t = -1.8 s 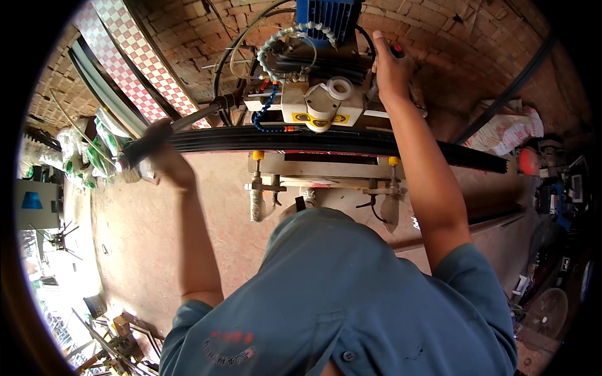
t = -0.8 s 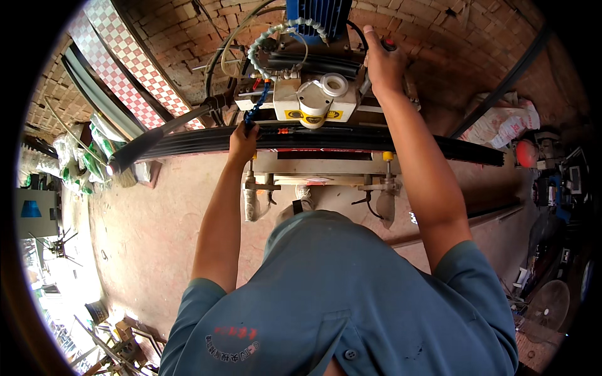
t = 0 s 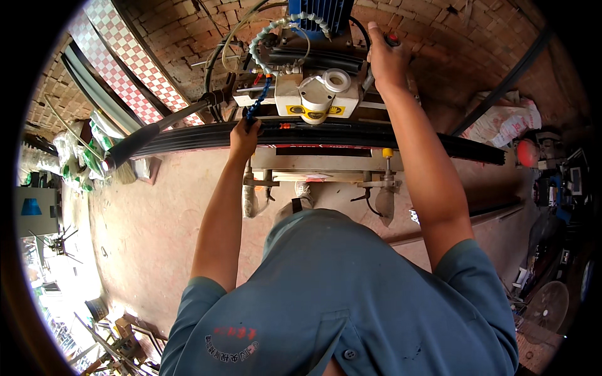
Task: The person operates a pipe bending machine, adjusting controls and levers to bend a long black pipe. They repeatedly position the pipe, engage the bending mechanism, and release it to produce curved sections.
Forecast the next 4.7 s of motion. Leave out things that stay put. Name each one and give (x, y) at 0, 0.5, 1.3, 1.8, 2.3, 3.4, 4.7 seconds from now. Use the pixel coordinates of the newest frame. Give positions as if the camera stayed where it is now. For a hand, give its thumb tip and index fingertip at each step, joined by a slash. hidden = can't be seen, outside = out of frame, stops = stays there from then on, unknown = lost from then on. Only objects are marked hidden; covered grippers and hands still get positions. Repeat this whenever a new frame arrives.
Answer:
router head handle with red button: (388, 50) (391, 50) (396, 51) (401, 53) (404, 54) (412, 56) (417, 59)
blue segmented coolant hose: (250, 112) (253, 111) (257, 112) (260, 112) (263, 113) (270, 110) (278, 109)
left hand: (258, 122)/(257, 123) (260, 122)/(258, 123) (265, 122)/(263, 124) (269, 123)/(267, 124) (273, 122)/(270, 123) (279, 123)/(276, 123) (286, 123)/(282, 123)
right hand: (371, 27)/(371, 42) (374, 28)/(374, 44) (381, 31)/(382, 47) (385, 32)/(387, 47) (390, 34)/(389, 46) (396, 36)/(400, 45) (403, 40)/(402, 43)

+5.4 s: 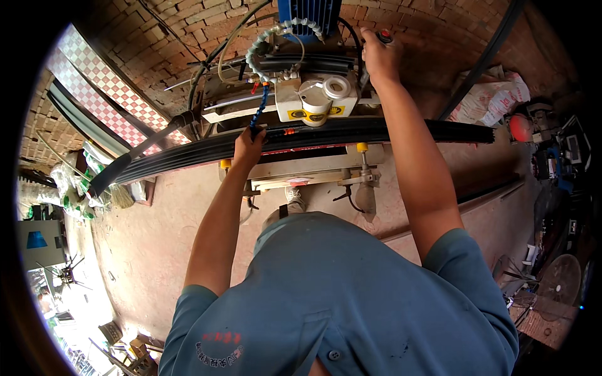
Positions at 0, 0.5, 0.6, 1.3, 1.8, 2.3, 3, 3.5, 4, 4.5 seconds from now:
long metal lever with black grip: (133, 154) (133, 154) (133, 154) (133, 154) (133, 154) (133, 154) (133, 154) (133, 154) (131, 147) (130, 134)
router head handle with red button: (381, 48) (385, 49) (385, 48) (392, 50) stops
blue segmented coolant hose: (255, 118) (259, 117) (259, 117) (264, 117) (265, 118) (265, 114) (259, 120) (195, 133) stops
left hand: (264, 131)/(261, 131) (267, 131)/(265, 131) (268, 131)/(265, 130) (272, 131)/(269, 128) (273, 131)/(270, 129) (274, 129)/(271, 129) (254, 139)/(248, 132) (88, 234)/(89, 185) (74, 175)/(87, 155) (59, 185)/(84, 144)
right hand: (363, 32)/(364, 34) (367, 32)/(368, 38) (368, 31)/(371, 40) (374, 32)/(379, 40) (375, 32)/(380, 41) (378, 33)/(382, 40) (396, 23)/(391, 47) (407, 24)/(390, 47) (411, 26)/(389, 43) (404, 24)/(387, 41)

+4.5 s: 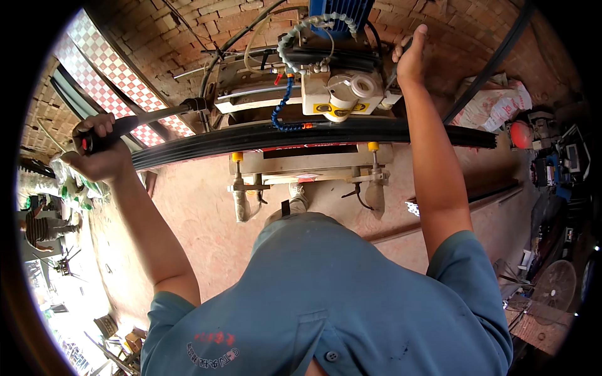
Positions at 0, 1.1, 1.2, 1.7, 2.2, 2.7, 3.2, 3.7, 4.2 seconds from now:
router head handle with red button: (409, 55) (349, 43) (344, 42) (339, 40) (332, 37) (329, 33) (351, 34) (396, 44) (413, 49)
left hand: (61, 169)/(91, 127) (59, 164)/(91, 119) (58, 165)/(90, 120) (59, 164)/(91, 121) (58, 163)/(90, 121) (57, 163)/(89, 122) (56, 165)/(87, 124) (54, 165)/(87, 124) (57, 157)/(84, 125)
right hand: (422, 29)/(405, 44) (351, 9)/(343, 32) (346, 9)/(339, 32) (344, 8)/(332, 32) (323, 7)/(320, 31) (315, 3)/(317, 25) (337, 7)/(341, 26) (394, 13)/(387, 29) (412, 19)/(402, 36)

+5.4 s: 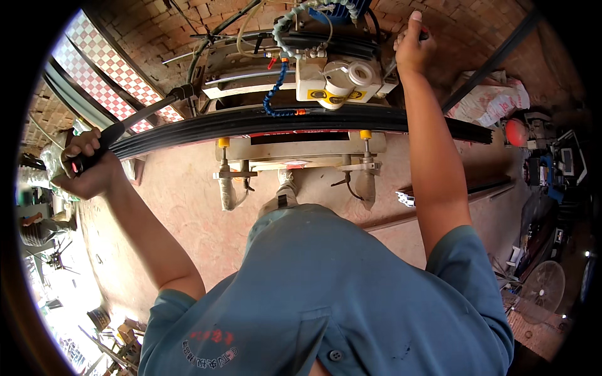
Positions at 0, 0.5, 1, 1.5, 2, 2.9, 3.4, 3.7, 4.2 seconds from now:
long metal lever with black grip: (124, 125) (125, 124) (127, 123) (125, 123) (125, 125) (123, 126) (122, 126) (121, 125) (116, 103)
router head handle with red button: (415, 45) (407, 44) (366, 36) (336, 29) (329, 29) (340, 24) (395, 40) (411, 46) (413, 44)
left hand: (55, 184)/(78, 154) (54, 187)/(79, 153) (54, 192)/(79, 151) (53, 196)/(79, 151) (52, 200)/(77, 152) (52, 199)/(75, 155) (50, 194)/(72, 155) (50, 190)/(72, 152) (38, 143)/(66, 113)
right hand: (416, 16)/(410, 35) (410, 14)/(401, 34) (370, 1)/(360, 19) outside/(325, 19) outside/(317, 18) outside/(325, 10) (414, 13)/(392, 32) (431, 21)/(408, 36) (427, 16)/(408, 33)

